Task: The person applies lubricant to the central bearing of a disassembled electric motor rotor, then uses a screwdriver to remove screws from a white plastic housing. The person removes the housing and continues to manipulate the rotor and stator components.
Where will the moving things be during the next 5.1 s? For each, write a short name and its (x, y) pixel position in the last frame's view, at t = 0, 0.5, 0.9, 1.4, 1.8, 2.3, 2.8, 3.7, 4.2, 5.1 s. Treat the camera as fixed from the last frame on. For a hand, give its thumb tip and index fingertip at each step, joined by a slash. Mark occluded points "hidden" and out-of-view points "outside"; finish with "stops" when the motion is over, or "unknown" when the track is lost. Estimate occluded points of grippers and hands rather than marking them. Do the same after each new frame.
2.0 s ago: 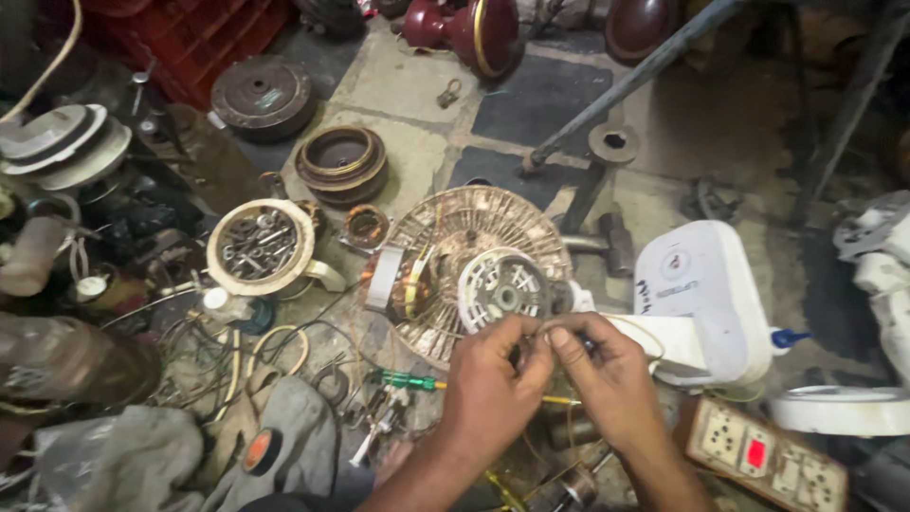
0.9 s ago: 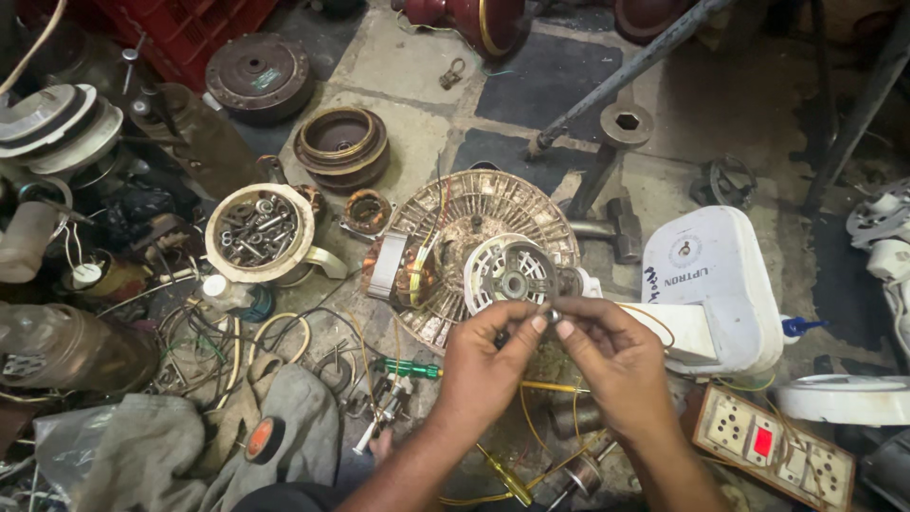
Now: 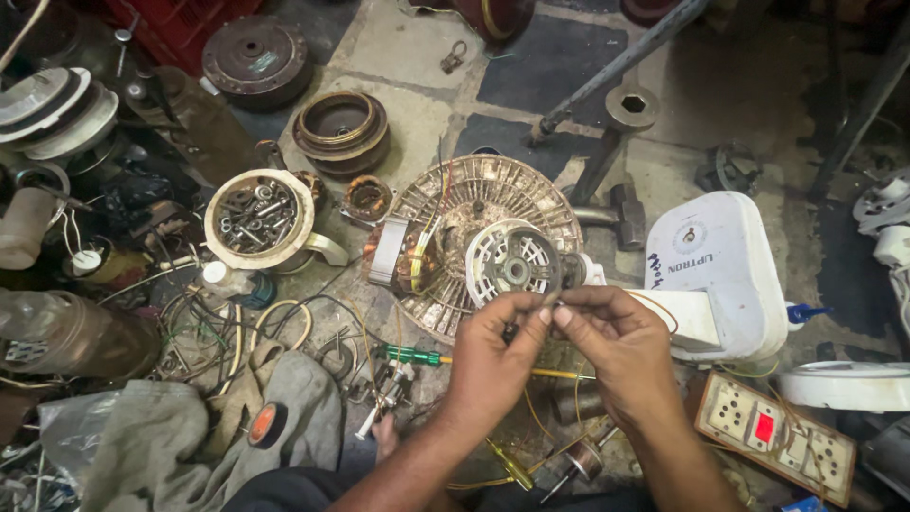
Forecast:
white oil bottle with blue nozzle: (796, 316) (796, 316) (796, 316) (796, 316) (796, 316) (796, 316) (796, 316) (853, 224) (622, 267) (596, 266)
small metal bushing: (552, 304) (550, 308) (553, 311) (547, 296) (522, 270) stops
left hand: (546, 316)/(550, 308) (541, 311)/(547, 313) (549, 318)/(547, 315) (525, 302)/(514, 283) (491, 293)/(458, 257) (479, 279)/(446, 253) (471, 275)/(470, 273) (478, 276)/(474, 279) (473, 274)/(467, 276) (470, 275)/(465, 278)
right hand: (568, 316)/(568, 298) (561, 318)/(561, 297) (561, 322)/(561, 299) (559, 302)/(558, 279) (523, 275)/(522, 260) (597, 258)/(600, 240) (815, 339)/(839, 322) (811, 239)/(856, 214) (632, 263)/(634, 252) (603, 269)/(615, 246)

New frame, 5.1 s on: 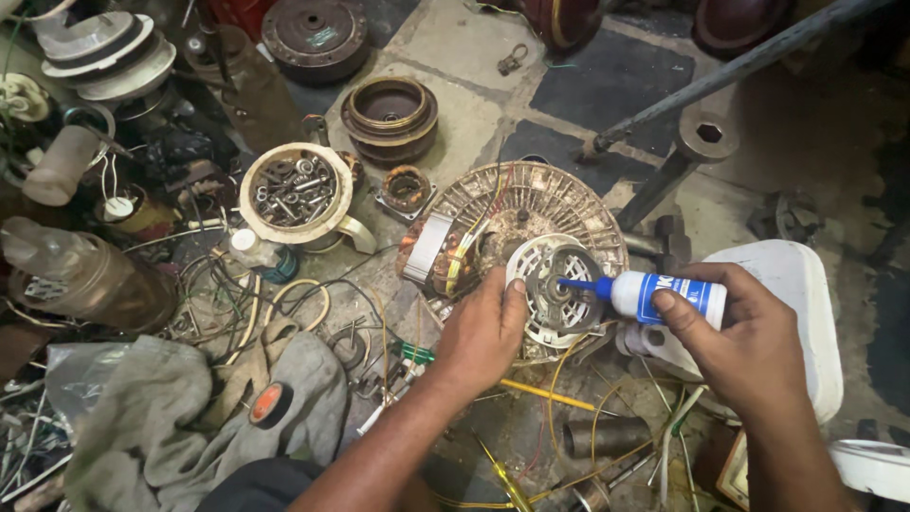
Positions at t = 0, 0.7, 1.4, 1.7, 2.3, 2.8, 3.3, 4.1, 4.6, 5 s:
white oil bottle with blue nozzle: (664, 299) (663, 300) (652, 288) (654, 285) (650, 285) (643, 291) (652, 295) (656, 284) (645, 295) (656, 289)
right hand: (662, 302)/(675, 280) (657, 307)/(678, 279) (645, 303)/(670, 266) (645, 302)/(671, 264) (641, 302)/(669, 264) (636, 310)/(664, 271) (639, 315)/(667, 275) (645, 299)/(675, 265) (634, 313)/(659, 275) (647, 303)/(676, 267)

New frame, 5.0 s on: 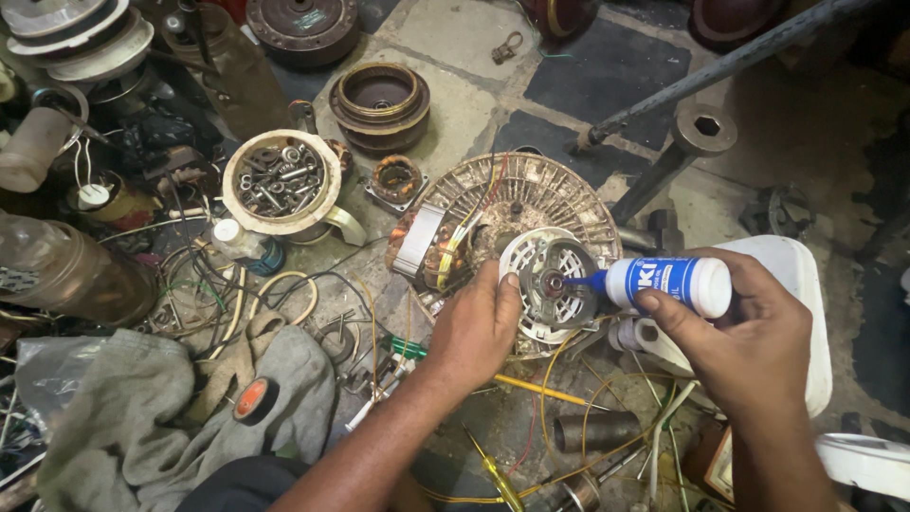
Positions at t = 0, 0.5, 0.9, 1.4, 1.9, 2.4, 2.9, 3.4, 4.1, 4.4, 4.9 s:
white oil bottle with blue nozzle: (665, 284) (653, 289) (668, 286) (659, 283) (656, 286) (646, 294) (657, 285) (738, 263) (889, 266) (772, 277) (692, 285)
round white slotted motor housing: (550, 284) (549, 285) (550, 285) (551, 286) (552, 286) (552, 286) (552, 288) (556, 287) (584, 290) (564, 282) (555, 283)
left hand: (511, 278)/(504, 279) (512, 277)/(504, 278) (510, 279)/(504, 284) (512, 279)/(505, 280) (514, 282)/(506, 282) (515, 280)/(505, 283) (513, 281)/(506, 282) (517, 286)/(494, 259) (585, 268)/(579, 256) (523, 285)/(499, 265) (512, 298)/(494, 280)
right hand: (651, 298)/(680, 262) (637, 306)/(667, 268) (651, 302)/(680, 266) (647, 296)/(678, 258) (640, 300)/(671, 264) (630, 311)/(658, 272) (642, 299)/(673, 263) (769, 252)/(755, 248) (882, 251)/(845, 246) (731, 252)/(713, 252) (666, 271)/(682, 251)

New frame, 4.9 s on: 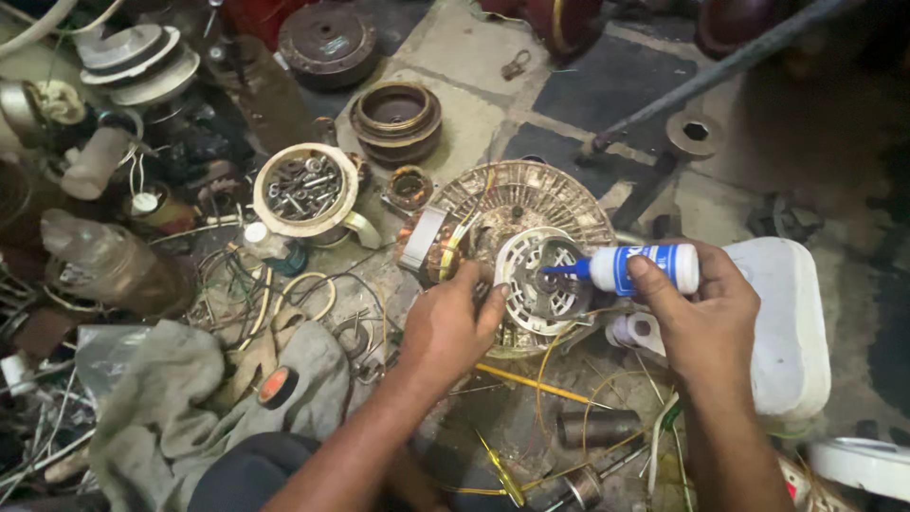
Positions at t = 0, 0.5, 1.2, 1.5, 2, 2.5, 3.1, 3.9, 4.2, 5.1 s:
white oil bottle with blue nozzle: (640, 269) (643, 268) (628, 273) (627, 275) (638, 280) outside (847, 334) (834, 324) stops
dark metal bushing retainer ring: hidden hidden hidden hidden hidden (467, 269) (501, 279) (535, 335) (547, 355) (558, 280)
left hand: (499, 293)/(485, 277) (495, 292)/(477, 275) (492, 292)/(477, 277) (493, 292)/(477, 277) (492, 292)/(476, 277) (467, 285)/(484, 248) (497, 264)/(512, 244) (595, 444)/(615, 413) (544, 356)/(557, 340) (540, 292)/(557, 264)
right hand: (640, 264)/(657, 247) (640, 263)/(658, 249) (620, 270)/(642, 250) (618, 272)/(641, 251) (626, 278)/(650, 255) outside (823, 322)/(843, 324) (597, 404)/(567, 394) (590, 404)/(580, 384) (587, 319)/(579, 312)

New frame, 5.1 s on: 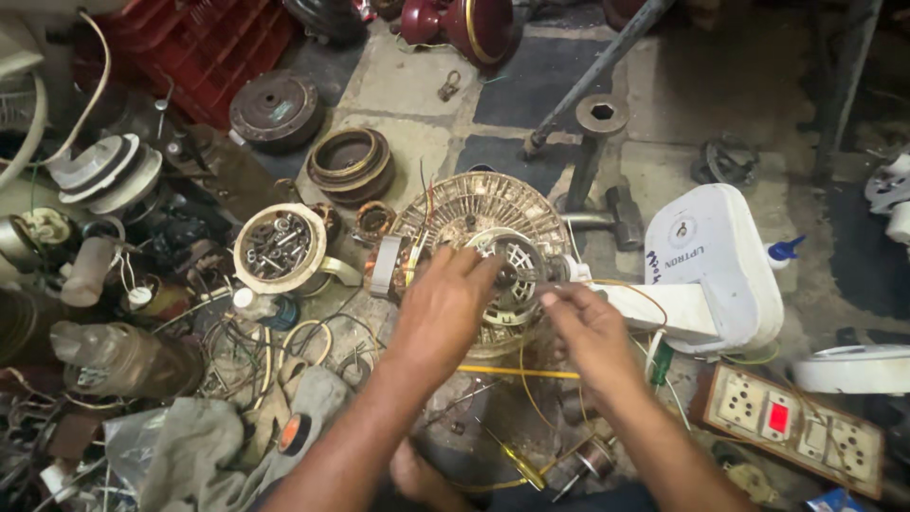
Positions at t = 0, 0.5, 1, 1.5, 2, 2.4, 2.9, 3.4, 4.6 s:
left hand: (487, 290)/(498, 260) (510, 278)/(514, 251) (508, 274)/(511, 260) (492, 273)/(497, 265) (494, 276)/(496, 265) (504, 277)/(501, 251) (497, 284)/(451, 242) (491, 289)/(453, 252) (489, 286)/(446, 252)
right hand: (547, 304)/(540, 298) (595, 289)/(587, 280) (592, 281)/(585, 272) (589, 279)/(582, 270) (586, 278)/(578, 271) (563, 299)/(559, 273) (534, 304)/(519, 263) (524, 304)/(506, 265) (541, 263)/(535, 253)

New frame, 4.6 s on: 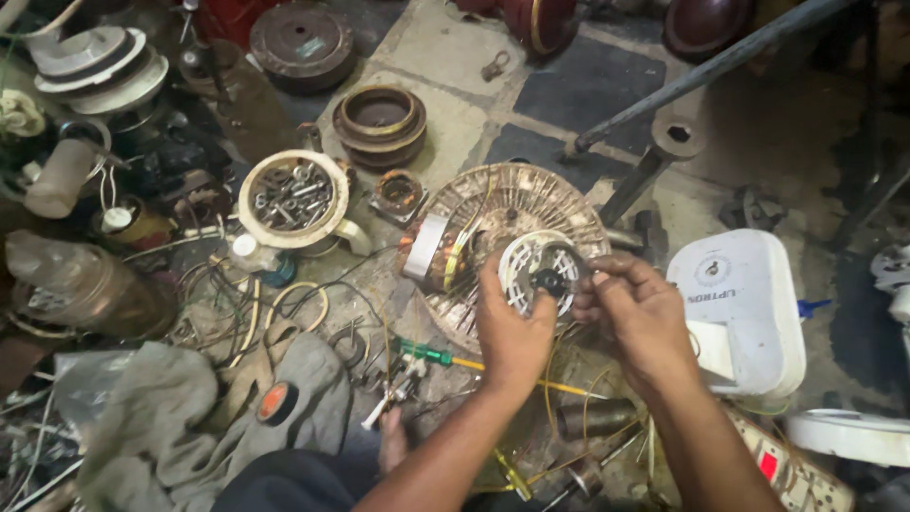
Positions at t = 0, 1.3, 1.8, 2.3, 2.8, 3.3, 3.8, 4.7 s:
right hand: (601, 275)/(594, 264) (553, 288)/(545, 270) (548, 289)/(543, 272) (548, 290)/(541, 273) (542, 288)/(537, 270) (541, 290)/(541, 270) (540, 296)/(542, 272) (600, 333)/(591, 318)

